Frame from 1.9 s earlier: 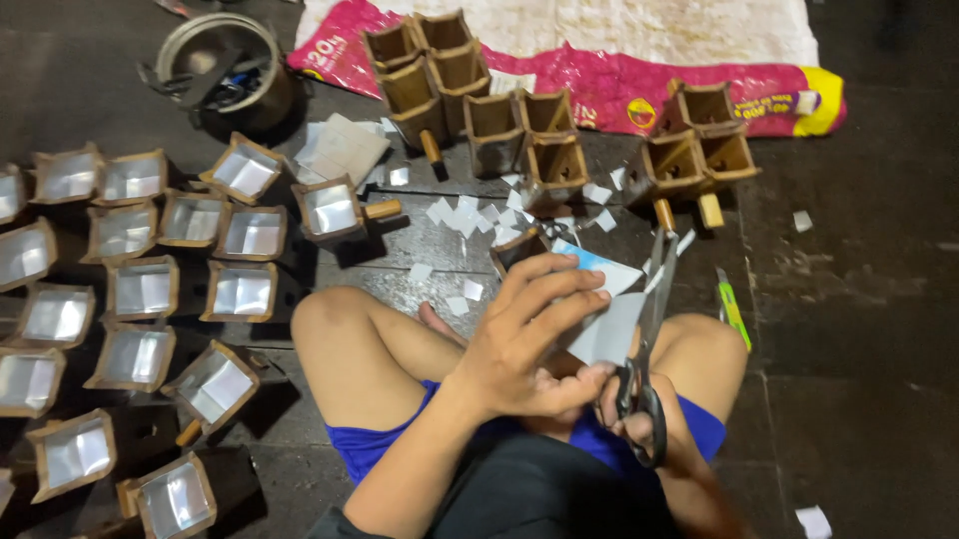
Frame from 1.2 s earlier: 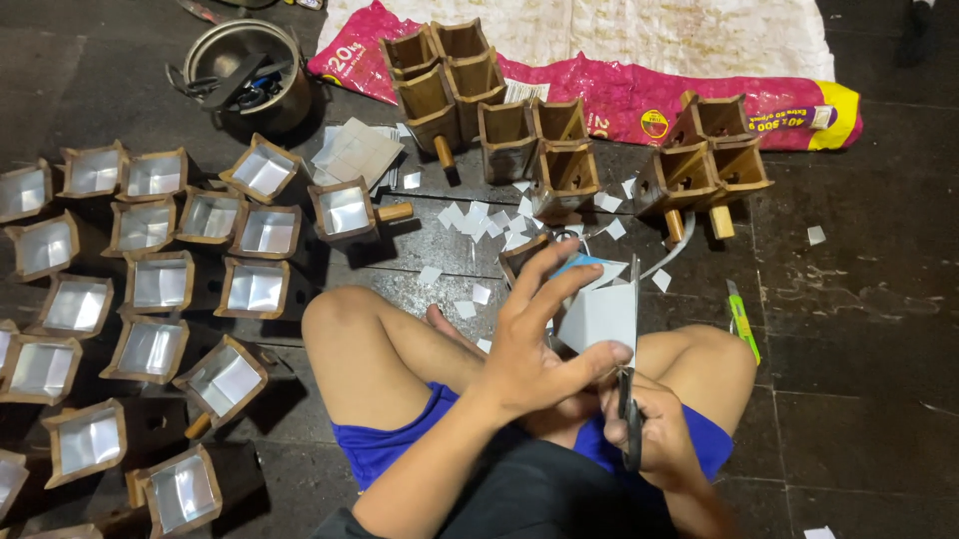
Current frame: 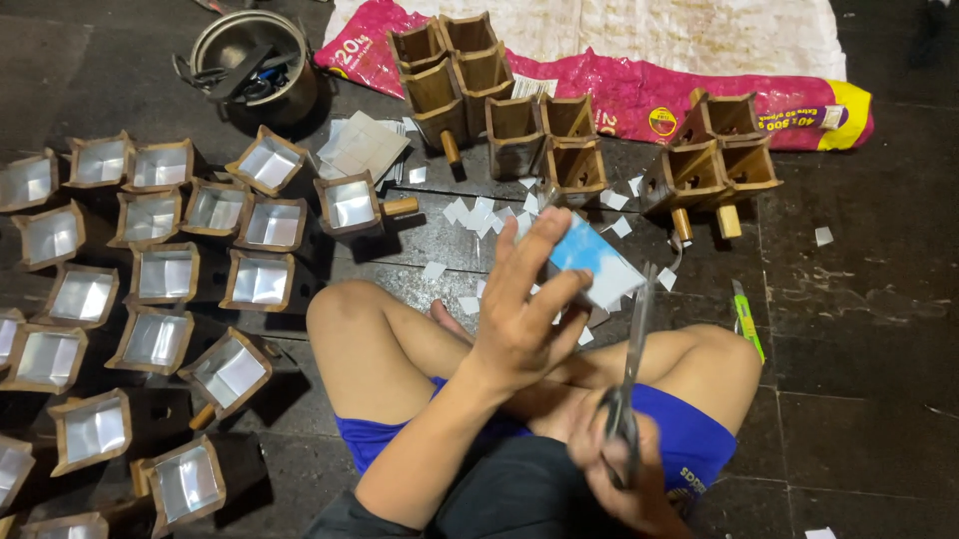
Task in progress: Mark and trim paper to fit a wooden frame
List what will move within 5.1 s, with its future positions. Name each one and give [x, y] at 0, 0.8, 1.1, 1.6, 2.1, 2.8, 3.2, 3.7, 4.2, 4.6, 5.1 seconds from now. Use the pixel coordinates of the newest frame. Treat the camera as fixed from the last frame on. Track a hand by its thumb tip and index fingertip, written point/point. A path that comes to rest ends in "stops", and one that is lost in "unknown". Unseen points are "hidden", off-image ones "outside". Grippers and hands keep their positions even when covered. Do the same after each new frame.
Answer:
large black-handled scissors: [629, 382] [644, 383] [611, 393] [671, 363] [662, 385] [646, 363] [670, 354] [628, 380] [626, 373] [630, 374] [635, 376]
folded silver sheet with blue and white backing: [596, 266] [586, 294] [563, 271] [616, 293] [624, 294] [607, 294] [596, 277] stops
left hand: [582, 296]/[580, 280] [567, 332]/[554, 307] [569, 319]/[498, 256] [618, 348]/[605, 255] [626, 347]/[605, 258] [616, 330]/[594, 256] [593, 323]/[575, 255] [559, 294]/[577, 242] [561, 289]/[586, 242] [563, 287]/[589, 241] [567, 294]/[589, 244]
right hand: [605, 441]/[594, 447] [603, 408]/[632, 407] [633, 399]/[638, 398] [639, 416]/[663, 402] [644, 451]/[649, 428] [608, 408]/[638, 421] [645, 419]/[637, 422] [613, 437]/[624, 433] [628, 432]/[622, 428] [630, 430]/[631, 434] [621, 434]/[638, 442]

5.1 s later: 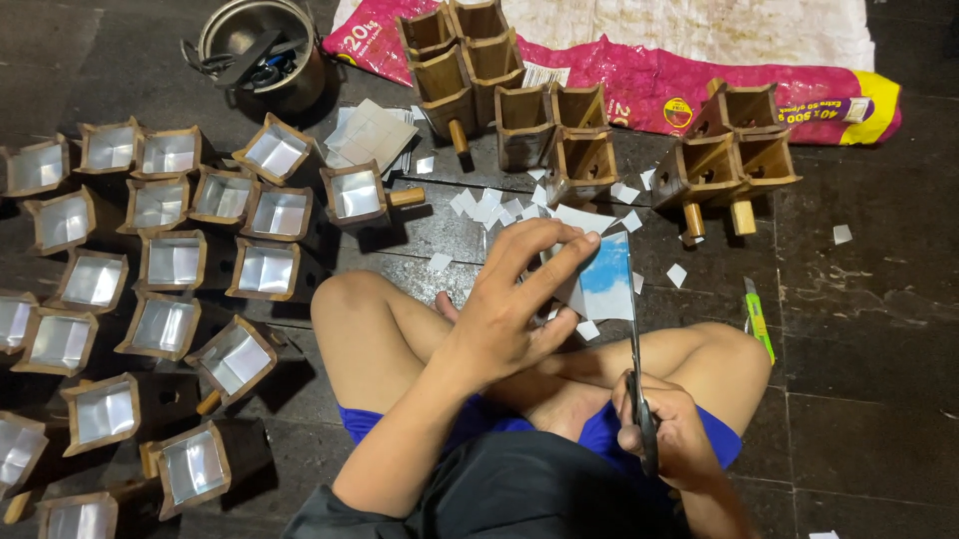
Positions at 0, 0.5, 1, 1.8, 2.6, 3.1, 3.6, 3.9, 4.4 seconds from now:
large black-handled scissors: [637, 374] [643, 369] [644, 370] [642, 357] [664, 276] [649, 285] [626, 258] stops
folded silver sheet with blue and white backing: [598, 279] [612, 289] [610, 292] [612, 295] [521, 256] [528, 255] [563, 277] [582, 314] [605, 248]
square wooden holder: hidden hidden hidden hidden [558, 298] [558, 298] [558, 298] [558, 298] [545, 252]
left hand: [568, 291]/[590, 241] [575, 305]/[608, 255] [574, 303]/[606, 255] [576, 314]/[601, 260] [474, 260]/[518, 254] [481, 240]/[523, 241] [532, 238]/[564, 250] [568, 252]/[587, 294] [558, 302]/[516, 230]
right hand: [621, 434]/[638, 441] [630, 425]/[636, 430] [622, 428]/[642, 434] [624, 409]/[636, 421] [667, 300]/[697, 286] [677, 294]/[693, 292] [643, 301]/[666, 233] [588, 335]/[569, 297] [607, 289]/[626, 243]

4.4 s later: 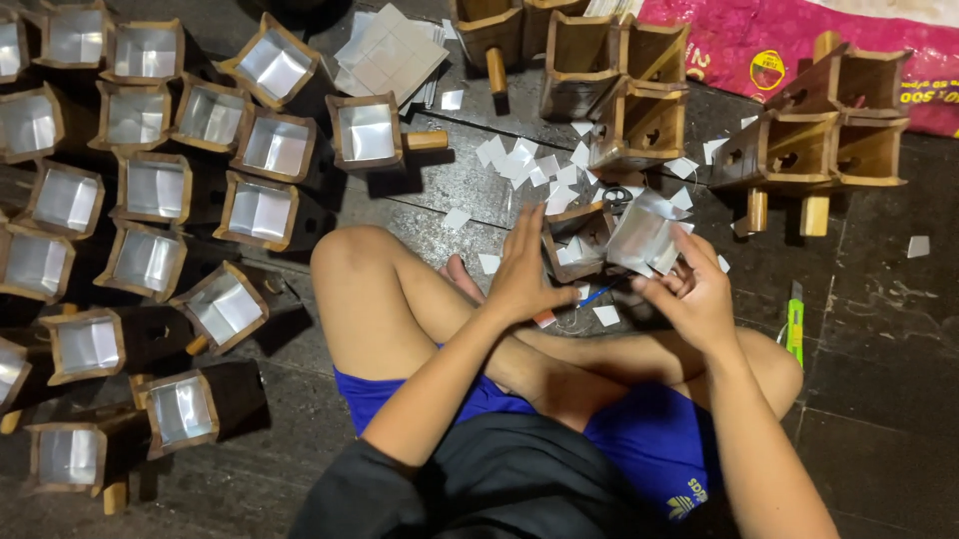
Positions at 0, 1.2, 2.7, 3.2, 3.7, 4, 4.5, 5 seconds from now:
folded silver sheet with blue and white backing: [644, 235] [706, 230] [576, 255] [554, 251] [546, 253] stops
square wooden holder: [577, 244] [555, 228] [573, 259] [550, 253] [541, 256] stops
left hand: [579, 293]/[544, 200] [536, 275]/[530, 188] [546, 298]/[559, 208] [529, 285]/[530, 204] [527, 248]/[528, 212] [533, 255]/[531, 214] [532, 246]/[532, 214] [529, 236]/[527, 213]
right hand: [636, 283]/[670, 232] [687, 273]/[708, 263] [589, 295]/[601, 290] [562, 288]/[576, 281] [558, 286]/[557, 253] [556, 283]/[553, 232] stops

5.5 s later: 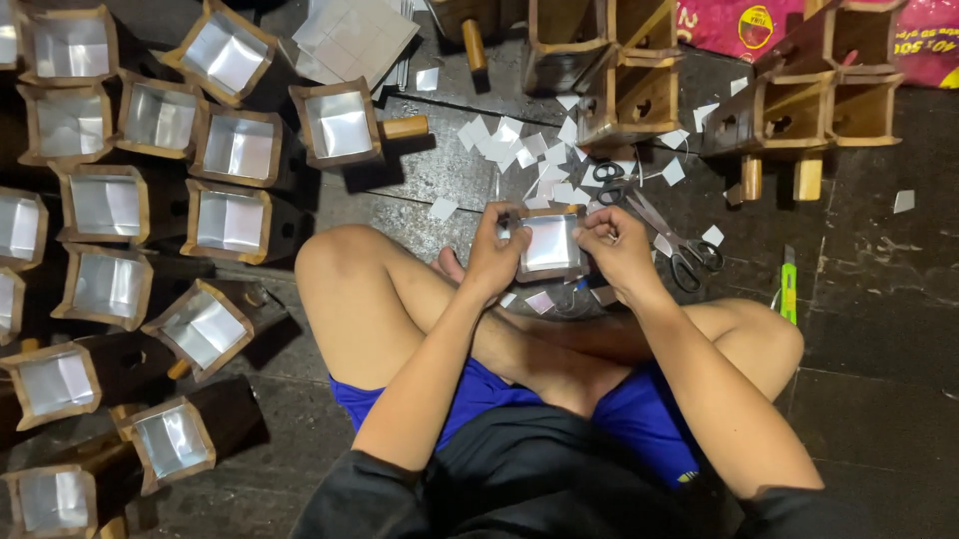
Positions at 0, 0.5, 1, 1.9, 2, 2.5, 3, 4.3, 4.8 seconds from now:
folded silver sheet with blue and white backing: [548, 243] [547, 239] [543, 239] [555, 255] [553, 254] [541, 263] [566, 269] [622, 337] [614, 419]
square wooden holder: [550, 247] [547, 244] [545, 244] [558, 257] [557, 254] [538, 246] [565, 224] [625, 299] [631, 325]
left hand: [525, 223]/[520, 204] [529, 231]/[522, 209] [531, 222]/[519, 210] [529, 234]/[531, 229] [525, 230]/[525, 234] [533, 266]/[502, 228] [539, 277]/[520, 200] [567, 359]/[528, 248] [536, 423]/[529, 296]
right hand: [576, 230]/[587, 219] [561, 211]/[572, 203] [555, 221]/[567, 203] [562, 267]/[579, 243] [558, 273]/[578, 247] [553, 284]/[582, 252] [567, 275]/[616, 236] [698, 348]/[733, 298] [673, 453]/[768, 354]

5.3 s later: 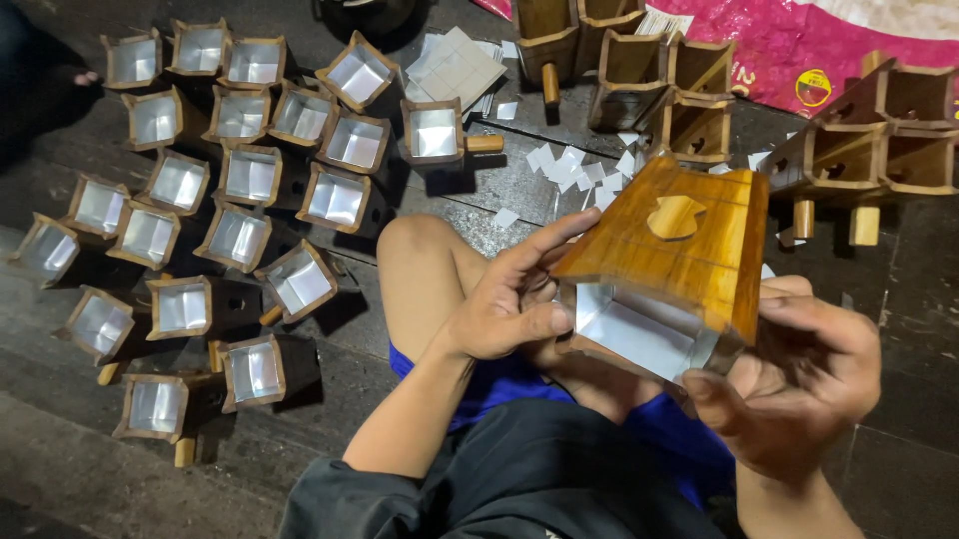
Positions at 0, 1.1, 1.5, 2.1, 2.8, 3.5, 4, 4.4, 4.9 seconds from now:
folded silver sheet with blue and white backing: [641, 329] [652, 267] [652, 293] [666, 280] [689, 257] [699, 200] [631, 278] [517, 251] [173, 265]
square wooden holder: [662, 269] [651, 273] [649, 305] [640, 310] [680, 286] [674, 221] [629, 289] [524, 268] [198, 268]
left hand: [571, 315]/[590, 216] [605, 272]/[586, 222] [622, 260]/[618, 241] [613, 288]/[611, 219] [647, 372]/[624, 181] [627, 337]/[636, 156] [605, 348]/[616, 233] [517, 304]/[520, 212] [241, 288]/[154, 264]
right hand: [701, 384]/[778, 314] [713, 267]/[724, 258] [714, 269]/[712, 274] [714, 313]/[730, 270] [701, 336]/[768, 248] [706, 309]/[765, 212] [653, 338]/[678, 276] [577, 328]/[591, 284] [559, 382]/[554, 383]

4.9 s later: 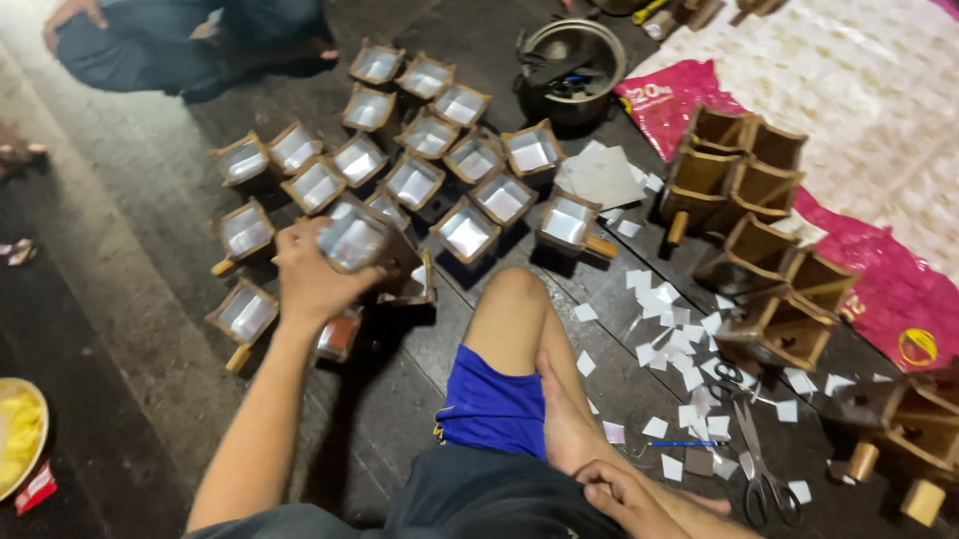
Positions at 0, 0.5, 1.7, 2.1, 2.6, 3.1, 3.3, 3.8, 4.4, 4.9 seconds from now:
folded silver sheet with blue and white backing: [354, 237] [132, 209] [172, 229] [174, 237] stops
square wooden holder: [364, 246] [161, 218] [178, 239] stops
square wooden holder: [776, 334] [776, 334] [776, 334] [776, 334] [788, 334] [772, 348] [737, 368] [733, 386] [653, 395] [657, 393]
left hand: [383, 275]/[334, 226] [175, 220]/[99, 203] [203, 218]/[168, 256] [202, 213]/[157, 215] [603, 398]/[616, 376] [603, 397]/[615, 371] [632, 399]/[660, 326] [657, 387]/[711, 348] [652, 382]/[650, 346] [659, 388]/[655, 344]
right hand: [581, 487]/[575, 485] [575, 417]/[593, 413] [630, 432]/[629, 433] [727, 438]/[729, 431] [740, 364]/[776, 343] [743, 371]/[754, 367] [717, 410]/[724, 398] [695, 439]/[706, 423] [612, 409]/[625, 398] [717, 439]/[729, 432]

